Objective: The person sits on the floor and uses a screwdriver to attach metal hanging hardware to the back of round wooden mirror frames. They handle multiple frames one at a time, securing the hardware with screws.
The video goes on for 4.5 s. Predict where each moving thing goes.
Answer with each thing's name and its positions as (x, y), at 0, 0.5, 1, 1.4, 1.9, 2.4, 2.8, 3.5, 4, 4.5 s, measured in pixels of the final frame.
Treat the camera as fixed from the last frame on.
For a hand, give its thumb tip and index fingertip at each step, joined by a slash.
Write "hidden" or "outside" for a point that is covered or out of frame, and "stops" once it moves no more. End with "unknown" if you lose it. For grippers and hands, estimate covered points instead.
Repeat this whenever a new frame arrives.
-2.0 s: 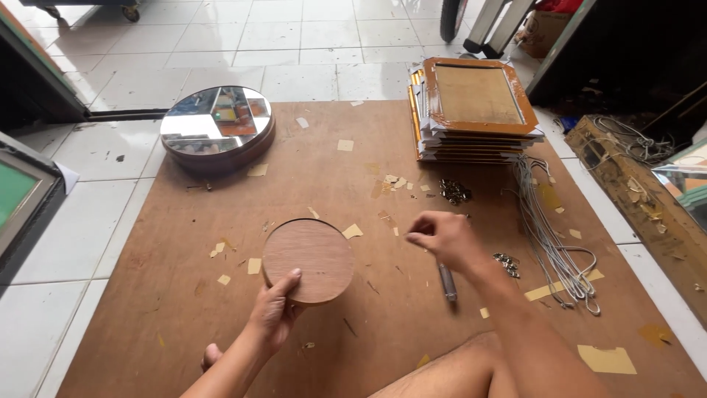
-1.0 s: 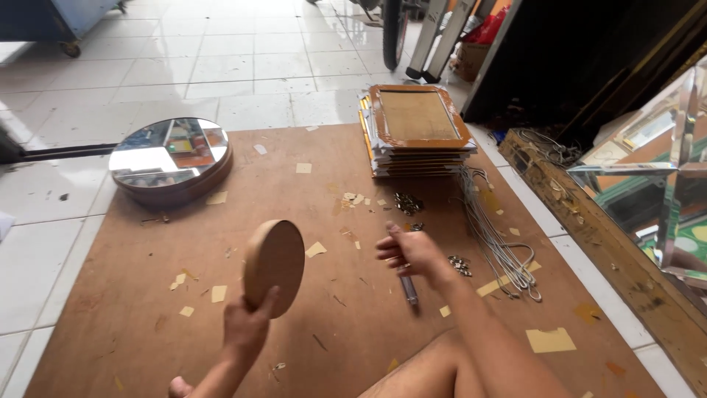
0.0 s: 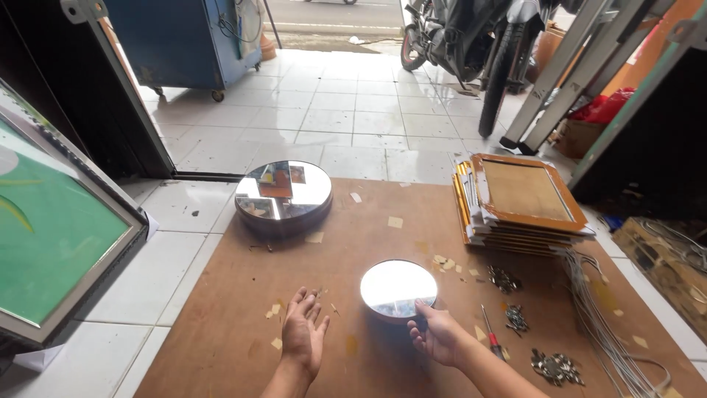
small round wood-backed mirror: (399, 289) (374, 226) (369, 221) stops
left hand: (310, 299)/(306, 288) (286, 291)/(296, 280) (295, 290)/(305, 279) (330, 312)/(329, 325) outside outside outside unknown
right hand: (417, 300)/(411, 311) (372, 236)/(371, 241) (370, 253)/(364, 255) (365, 335)/(368, 324) (440, 368)/(436, 392) outside outside unknown

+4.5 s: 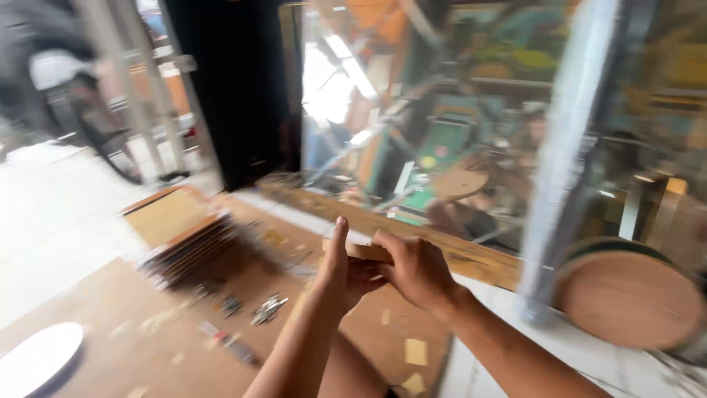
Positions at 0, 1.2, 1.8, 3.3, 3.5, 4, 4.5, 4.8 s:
medium round wood-backed mirror: (365, 252) outside outside outside outside outside outside outside
screwdriver with clear and red handle: (226, 341) (226, 341) (228, 339) outside outside outside outside outside
left hand: (345, 215)/(364, 252) outside outside outside outside outside outside outside
right hand: (378, 267)/(376, 249) outside/(145, 390) (220, 354)/(227, 331) (63, 397)/(71, 381) outside/(71, 382) outside/(97, 385) outside/(115, 395) outside

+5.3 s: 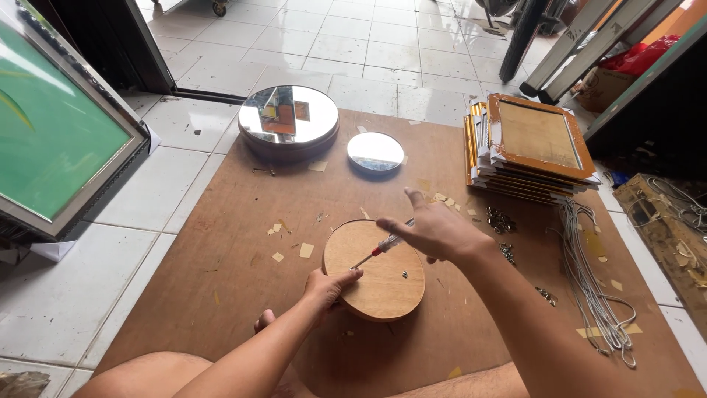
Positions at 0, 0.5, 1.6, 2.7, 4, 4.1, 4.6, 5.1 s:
right hand: (378, 216)/(406, 195) (386, 225)/(389, 221) (391, 237)/(395, 231) (398, 240)/(394, 230) (376, 261)/(387, 170) (371, 219)/(416, 192) (388, 247)/(381, 235) (364, 248)/(401, 182)

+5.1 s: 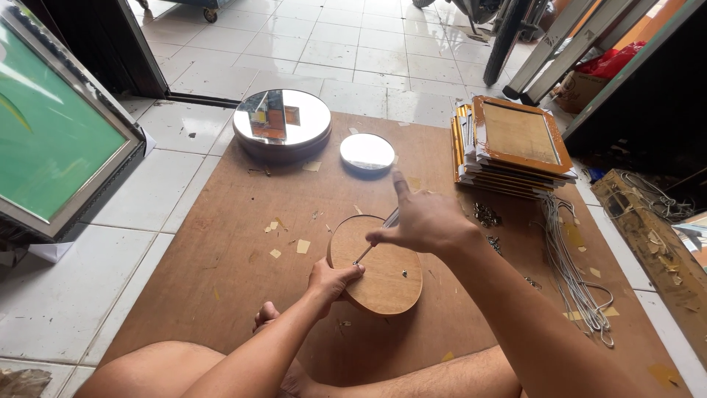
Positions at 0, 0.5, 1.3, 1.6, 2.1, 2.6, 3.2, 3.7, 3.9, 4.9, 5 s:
screwdriver with clear and red handle: (382, 232) (386, 241) (385, 239) (383, 241) (387, 242) (380, 247) (423, 241) (367, 248) (373, 248) (510, 209) (511, 230)
right hand: (362, 237)/(395, 175) (400, 241)/(392, 232) (391, 215)/(401, 220) (409, 235)/(385, 239) (392, 211)/(408, 230) (381, 265)/(372, 231) (405, 255)/(402, 246) (363, 259)/(371, 271) (365, 260)/(376, 270) (497, 223)/(495, 223) (496, 244)/(497, 241)

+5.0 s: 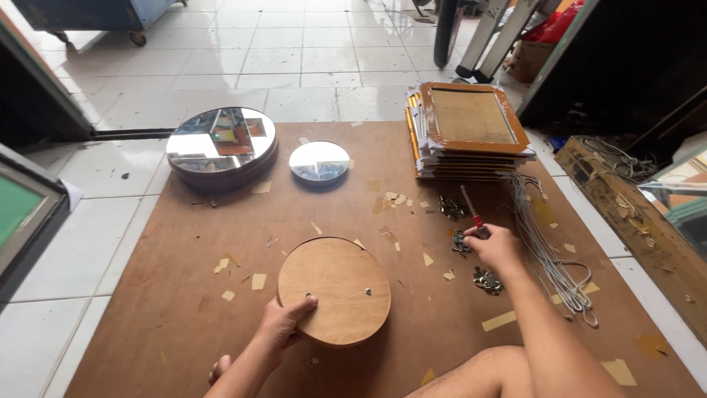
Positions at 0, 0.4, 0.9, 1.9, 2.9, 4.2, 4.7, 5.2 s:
medium round wood-backed mirror: (334, 291) (335, 291) (339, 287) (339, 290) (333, 287) (341, 279) (330, 262) (319, 268)
screwdriver with clear and red handle: (478, 223) (473, 230) (484, 227) (327, 273) (440, 249) (416, 254) (404, 274) (371, 264)
left hand: (315, 299)/(303, 292) (317, 298)/(307, 294) (324, 297)/(310, 289) (334, 307)/(319, 294) (314, 295)/(303, 294) (283, 264)/(302, 272) (335, 291)/(334, 278) (325, 291)/(325, 289)
right hand: (466, 241)/(466, 236) (464, 237)/(467, 244) (473, 235)/(472, 246) (325, 299)/(333, 294) (439, 270)/(439, 268) (397, 243)/(398, 263) (385, 262)/(396, 274) (367, 281)/(356, 267)

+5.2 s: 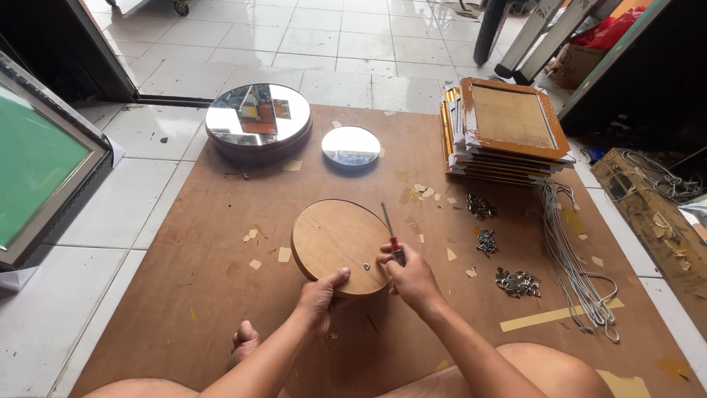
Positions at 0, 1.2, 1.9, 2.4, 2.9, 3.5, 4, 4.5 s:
screwdriver with clear and red handle: (397, 249) (408, 235) (406, 239) (403, 241) (404, 239) (403, 243) (402, 244) (396, 247)
left hand: (348, 270)/(347, 269) (340, 269)/(338, 269) (341, 271)/(338, 270) (344, 271)/(339, 269) (345, 271)/(341, 269) (353, 269)/(338, 271) (346, 265)/(330, 268) (330, 274)/(314, 277)
right hand: (392, 265)/(381, 251) (420, 213)/(428, 222) (418, 218)/(427, 227) (410, 219)/(422, 229) (411, 217)/(422, 227) (421, 209)/(433, 247) (422, 245)/(411, 237) (394, 212)/(424, 229)

